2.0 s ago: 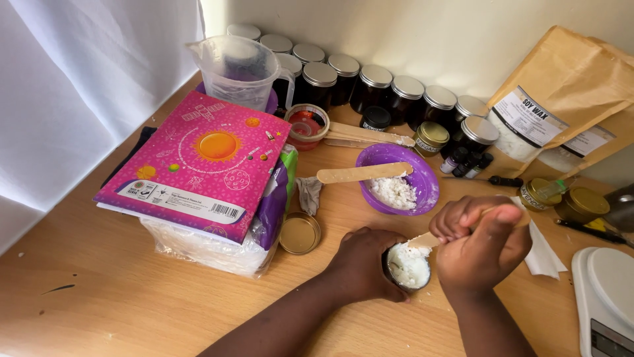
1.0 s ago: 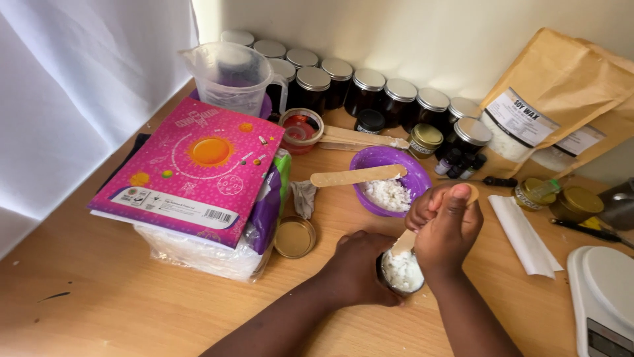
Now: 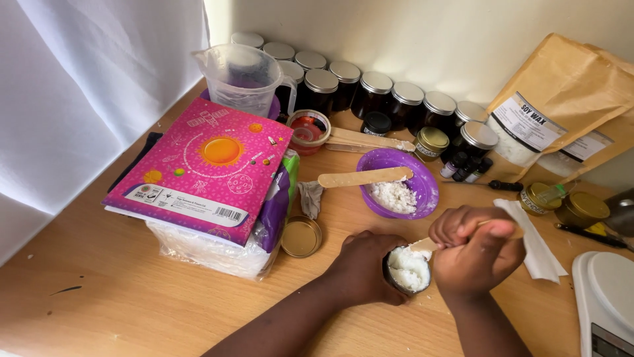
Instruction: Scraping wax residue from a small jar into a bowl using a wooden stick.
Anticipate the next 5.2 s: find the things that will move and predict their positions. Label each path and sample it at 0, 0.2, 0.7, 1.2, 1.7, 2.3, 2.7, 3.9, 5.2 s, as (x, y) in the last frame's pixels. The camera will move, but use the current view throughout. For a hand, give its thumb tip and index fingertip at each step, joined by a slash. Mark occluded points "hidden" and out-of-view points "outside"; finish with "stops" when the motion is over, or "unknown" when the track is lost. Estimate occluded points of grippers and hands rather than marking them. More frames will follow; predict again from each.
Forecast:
flat wooden stick: (461, 238) (453, 240) (452, 227) (447, 228) (461, 230) (441, 252) (431, 234) (461, 231) (442, 237)
left hand: (404, 306)/(409, 249) (405, 306)/(413, 251) (407, 308)/(410, 248) (394, 308)/(413, 247) (405, 309)/(410, 250) (405, 306)/(409, 266) (405, 306)/(401, 265) (407, 310)/(409, 258) (405, 309)/(408, 260)
right hand: (504, 226)/(463, 235) (490, 227)/(452, 234) (495, 203)/(458, 218) (500, 192)/(459, 214) (507, 206)/(466, 225) (445, 254)/(422, 252) (450, 220)/(425, 233) (506, 209)/(466, 228) (474, 219)/(444, 231)

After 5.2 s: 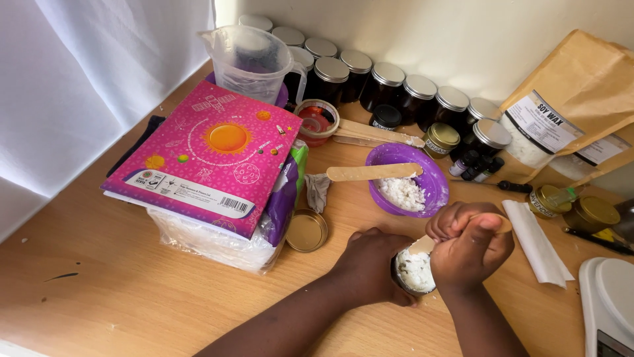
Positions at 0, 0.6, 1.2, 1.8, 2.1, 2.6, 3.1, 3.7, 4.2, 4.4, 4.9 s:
small dark jar with wax residue: (413, 272) (413, 270) (411, 269) (416, 269) (415, 269) (425, 171) (427, 161) (425, 164) (421, 168) (425, 170) (423, 154)
flat wooden stick: (456, 237) (449, 239) (462, 255) (459, 228) (471, 221) (521, 188) (492, 201) (482, 208) (442, 225) (441, 223) (474, 211)
left hand: (410, 309)/(415, 259) (414, 316)/(410, 242) (413, 306)/(416, 258) (413, 304)/(420, 251) (416, 300)/(422, 248) (395, 178)/(444, 141) (406, 156)/(450, 140) (394, 163)/(447, 143) (410, 180)/(452, 155) (412, 177)/(437, 159) (399, 168)/(424, 126)
right hand: (493, 221)/(457, 231) (491, 220)/(451, 242) (474, 264)/(445, 260) (501, 208)/(462, 221) (535, 188)/(486, 205) (573, 179)/(523, 176) (528, 214)/(514, 208) (500, 223)/(501, 213) (431, 235)/(428, 222) (431, 233)/(430, 222) (489, 217)/(491, 216)

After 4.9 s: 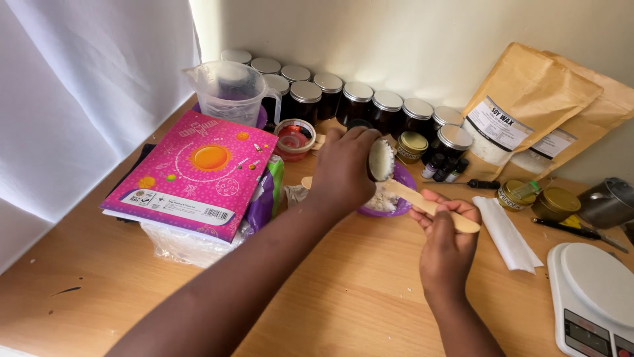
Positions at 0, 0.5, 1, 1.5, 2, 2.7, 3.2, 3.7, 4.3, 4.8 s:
small dark jar with wax residue: (379, 160) (373, 254) (364, 258) stops
flat wooden stick: (429, 206) (427, 205) (421, 206) (431, 193) (426, 202) (435, 193) (424, 190) (414, 201) (430, 209) (438, 196)
flat wooden stick: (308, 182) (308, 182) (340, 173) (343, 181) (342, 186) (339, 184) (353, 188) (351, 192) (336, 185) (329, 179)
left hand: (361, 174)/(379, 136) (377, 284)/(378, 234) (323, 161)/(327, 185) (322, 172)/(331, 199) (326, 180)/(335, 184) (317, 179)/(329, 176) (330, 181)/(339, 180) (339, 183)/(348, 182) (317, 176)/(326, 175) (309, 172)/(319, 167)
right hand: (442, 210)/(443, 209) (447, 208)/(446, 207) (427, 216)/(435, 207) (447, 201)/(450, 202) (441, 201)/(436, 203) (462, 192)/(450, 196) (460, 205)/(457, 206) (440, 196)/(437, 209) (450, 205)/(450, 214) (468, 200)/(466, 199)

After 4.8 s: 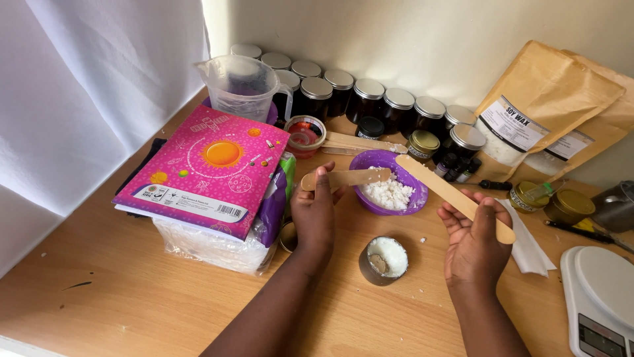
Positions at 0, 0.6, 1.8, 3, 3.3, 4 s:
flat wooden stick: (454, 197) (379, 211) (398, 212) (391, 209) (396, 209) (402, 204)
left hand: (321, 171)/(332, 166) (298, 173)/(311, 170) (318, 185)/(314, 160) (316, 182)/(307, 170) (316, 181)/(303, 177) (316, 187)/(306, 179)
right hand: (485, 202)/(483, 200) (385, 236)/(375, 216) (401, 230)/(396, 218) (400, 232)/(391, 218) (401, 228)/(396, 213) (407, 225)/(398, 217)

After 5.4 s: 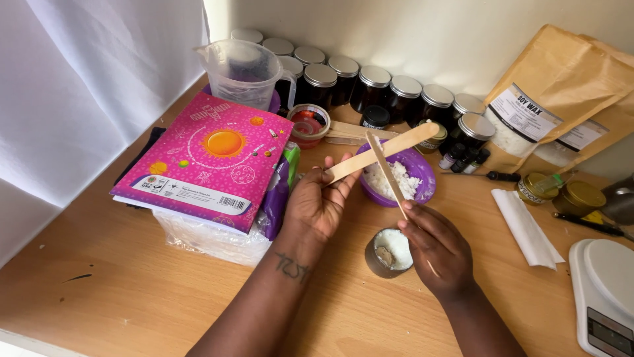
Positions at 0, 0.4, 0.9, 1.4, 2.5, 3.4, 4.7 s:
flat wooden stick: (399, 199) (439, 185) (456, 196) (451, 187) (427, 193) (431, 189) (407, 209)
flat wooden stick: (379, 153) (372, 162) (375, 176) (372, 175) (369, 174) (357, 162) (357, 164)
left hand: (334, 175)/(327, 167) (324, 173)/(322, 168) (353, 182)/(344, 180) (344, 180)/(331, 173) (347, 182)/(337, 175) (332, 175)/(315, 160) (313, 148)/(315, 181)
right hand: (406, 231)/(400, 221) (441, 207)/(437, 197) (484, 194)/(479, 203) (462, 193)/(463, 193) (425, 219)/(421, 222) (433, 216)/(424, 215) (419, 238)/(405, 243)

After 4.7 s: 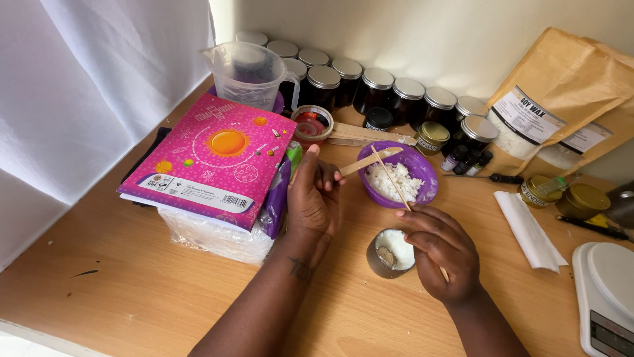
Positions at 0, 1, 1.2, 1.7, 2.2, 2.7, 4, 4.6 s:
flat wooden stick: (408, 208) (441, 194) (458, 200) (471, 203) (473, 202) (481, 203) (355, 176) (373, 177)
flat wooden stick: (360, 164) (376, 190) (367, 183) (363, 168) (363, 174) (365, 172) (376, 166) (376, 166)
left hand: (316, 148)/(318, 180) (376, 173)/(361, 208) (354, 166)/(346, 198) (311, 153)/(331, 154) (344, 166)/(325, 157) (350, 168)/(315, 160) (353, 172)/(353, 189) (371, 176)/(369, 197)
right hand: (420, 237)/(407, 242) (448, 208)/(458, 208) (474, 207)/(480, 208) (497, 204)/(509, 203) (516, 201)/(517, 204) (524, 206)/(523, 206) (431, 238)/(426, 233) (421, 181)/(419, 170)

